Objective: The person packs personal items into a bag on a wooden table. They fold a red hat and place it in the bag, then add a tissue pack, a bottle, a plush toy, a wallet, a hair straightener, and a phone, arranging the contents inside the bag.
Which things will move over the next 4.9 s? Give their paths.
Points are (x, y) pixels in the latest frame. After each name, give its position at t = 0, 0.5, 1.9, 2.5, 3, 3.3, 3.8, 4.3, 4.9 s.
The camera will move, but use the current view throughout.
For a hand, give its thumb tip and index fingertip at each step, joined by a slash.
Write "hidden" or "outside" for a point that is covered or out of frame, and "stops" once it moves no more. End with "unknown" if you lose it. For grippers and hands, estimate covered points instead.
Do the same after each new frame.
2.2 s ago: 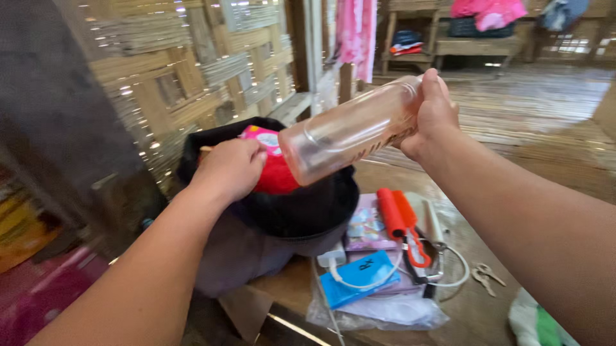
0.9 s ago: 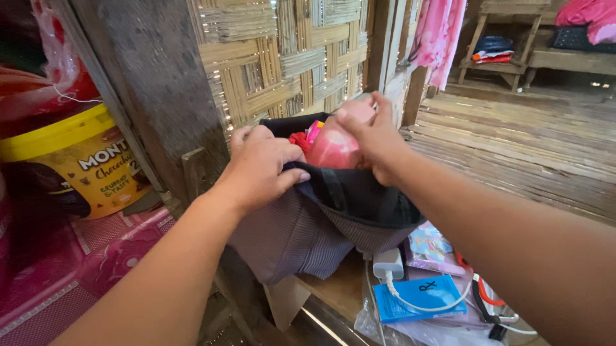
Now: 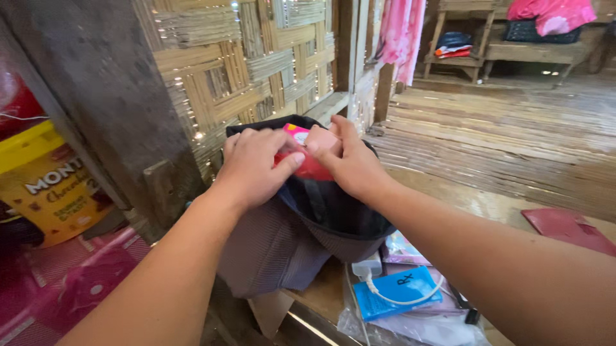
clear pink water bottle: (318, 156) hidden (293, 158) stops
dark red wallet with pom-pom: (573, 233) (573, 233) outside outside (604, 284) (606, 281) (604, 284) (597, 291) (590, 313)
dark striped fabric bag: (298, 216) (275, 211) stops
plastic packet stacked with papers and small items: (409, 296) (409, 296) (456, 282) (463, 282) (458, 287) (447, 283) (464, 267) (474, 264) (443, 275)
left hand: (298, 161)/(293, 153) (352, 132)/(354, 107) (490, 330)/(491, 240) (517, 331)/(518, 251) (513, 313)/(474, 229) (495, 324)/(474, 243) (513, 310)/(498, 233) (518, 311)/(508, 230) (578, 335)/(568, 301)
right hand: (318, 152)/(338, 117) (392, 152)/(393, 141) (559, 300)/(584, 260) (554, 295)/(572, 257) (556, 279)/(587, 250) (551, 280)/(583, 248) (562, 287)/(598, 257) (568, 298)/(604, 268) (580, 309)/(580, 279)

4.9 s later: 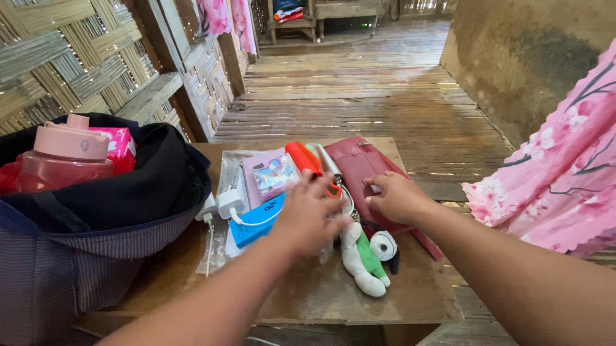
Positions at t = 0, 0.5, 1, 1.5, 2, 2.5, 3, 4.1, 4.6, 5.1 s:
white and green plush dog: (367, 257) (340, 203) (274, 164) (266, 165) (266, 162) (258, 161) (254, 163) (257, 152) (252, 144) (243, 148)
left hand: (351, 224)/(347, 200) (325, 179)/(312, 176) (299, 169)/(283, 153) (278, 145)/(275, 152) (281, 148)/(270, 145) (261, 140)/(246, 111) (276, 147)/(280, 145) (266, 122)/(270, 131) (271, 113)/(272, 120) (257, 107)/(260, 126)
right hand: (367, 202)/(366, 180) (344, 170)/(336, 170) (292, 135)/(287, 147) (287, 127)/(286, 139) (299, 121)/(301, 138) (289, 131)/(295, 140) (297, 141)/(290, 132) (294, 133)/(288, 128) (287, 118)/(286, 125) (270, 129)/(274, 127)

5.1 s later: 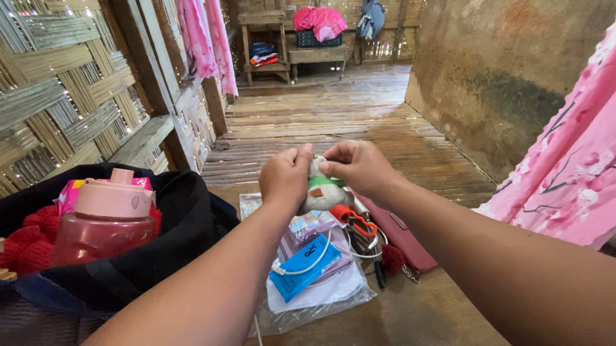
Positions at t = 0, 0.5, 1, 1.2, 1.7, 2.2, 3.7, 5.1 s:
white and green plush dog: (323, 185) (317, 182) (311, 186) (319, 166) (311, 162) (310, 172) (249, 156) hidden
left hand: (309, 146)/(306, 164) (303, 150)/(300, 163) (296, 157)/(292, 166) (312, 160)/(291, 154) (299, 160)/(296, 173) (294, 165)/(293, 173) (235, 158)/(227, 152) (30, 223)/(34, 219)
right hand: (322, 166)/(322, 164) (320, 168)/(317, 162) (310, 181)/(306, 180) (321, 160)/(314, 156) (314, 160)/(310, 167) (311, 154)/(306, 154) (259, 154)/(252, 137) (75, 172)/(79, 139)

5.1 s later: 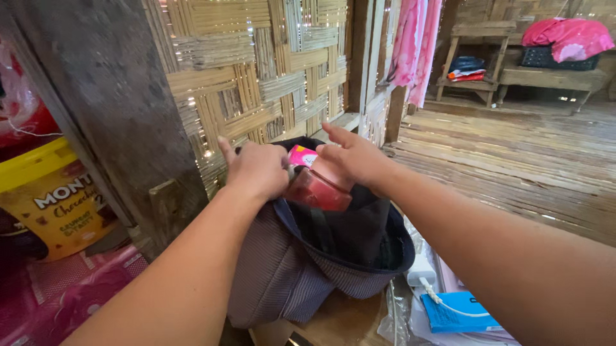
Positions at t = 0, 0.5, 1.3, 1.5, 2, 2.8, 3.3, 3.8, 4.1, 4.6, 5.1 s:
dark striped fabric bag: (308, 245) (308, 245) (308, 245) (308, 245) (308, 245) (308, 245) (308, 245) (308, 245) (308, 245) (308, 245) (320, 232)
left hand: (285, 175)/(285, 172) (298, 174)/(297, 177) (391, 171)/(391, 142) (441, 189)/(441, 166) (469, 263)/(472, 247) (536, 303)/(528, 268) (555, 319)/(535, 274) (529, 284)/(527, 239) (468, 221)/(463, 195) (359, 135)/(353, 132) (270, 163)/(261, 152)
right hand: (321, 149)/(326, 125) (334, 148)/(344, 127) (420, 164)/(417, 151) (467, 175)/(456, 173) (527, 261)/(516, 237) (565, 334)/(544, 309) (604, 341)/outside (585, 317)/(582, 273) (492, 263)/(495, 222) (380, 208)/(382, 173) (373, 203)/(368, 192)

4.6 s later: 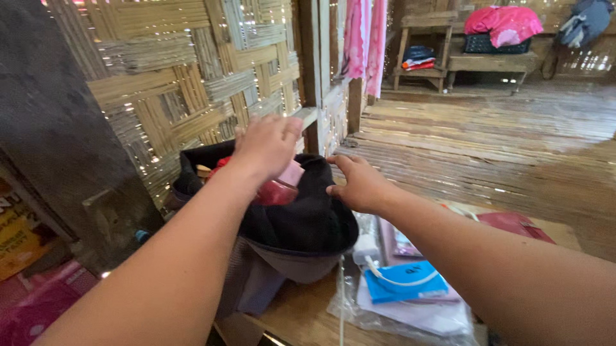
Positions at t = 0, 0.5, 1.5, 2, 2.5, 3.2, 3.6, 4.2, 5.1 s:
clear pink water bottle: (280, 185) (280, 185) (280, 185) (280, 185) (280, 185) (315, 154) stops
dark striped fabric bag: (269, 231) (275, 224) (290, 194) (293, 202) stops
left hand: (297, 123)/(295, 122) (220, 159)/(211, 150) (236, 119)/(226, 120) (248, 142)/(251, 136) (257, 141)/(252, 142) (270, 141)/(258, 131) (267, 161)/(258, 147) (321, 113)/(318, 116) (461, 243)/(463, 212)
right hand: (329, 192)/(329, 159) (325, 189)/(322, 179) (335, 144)/(322, 123) (335, 160)/(321, 147) (326, 165)/(308, 149) (328, 122)/(328, 127) (330, 122)/(329, 111) (372, 136)/(376, 122) (515, 250)/(512, 231)

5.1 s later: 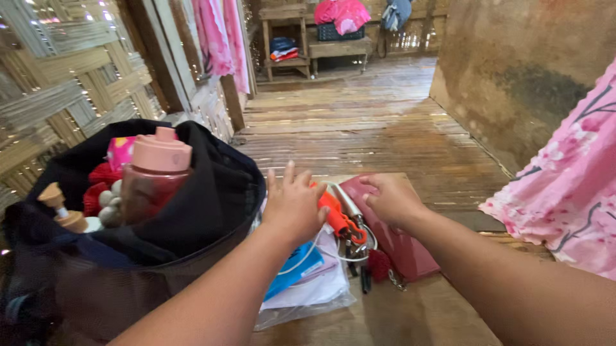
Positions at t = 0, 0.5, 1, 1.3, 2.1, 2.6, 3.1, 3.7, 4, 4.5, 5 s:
dark red wallet with pom-pom: (397, 231) (397, 231) (404, 224) (394, 189) (352, 207) (342, 183) (369, 196) (369, 207) (342, 173) (274, 116) (128, 83)
left hand: (327, 213)/(324, 184) (334, 228)/(322, 200) (340, 231)/(324, 202) (366, 192)/(349, 174) (338, 181)/(321, 194) (289, 191)/(300, 209) (293, 207)/(298, 207) (346, 199)/(333, 198) (320, 165)/(310, 161) (209, 107)/(186, 70) (39, 89)/outside
right hand: (372, 203)/(368, 187) (380, 236)/(387, 200) (391, 209)/(401, 177) (389, 170)/(393, 144) (345, 155)/(363, 153) (380, 129)/(381, 144) (407, 146)/(411, 160) (399, 138)/(392, 146) (372, 127)/(372, 122) (317, 83)/(317, 81) (201, 61)/(196, 37)

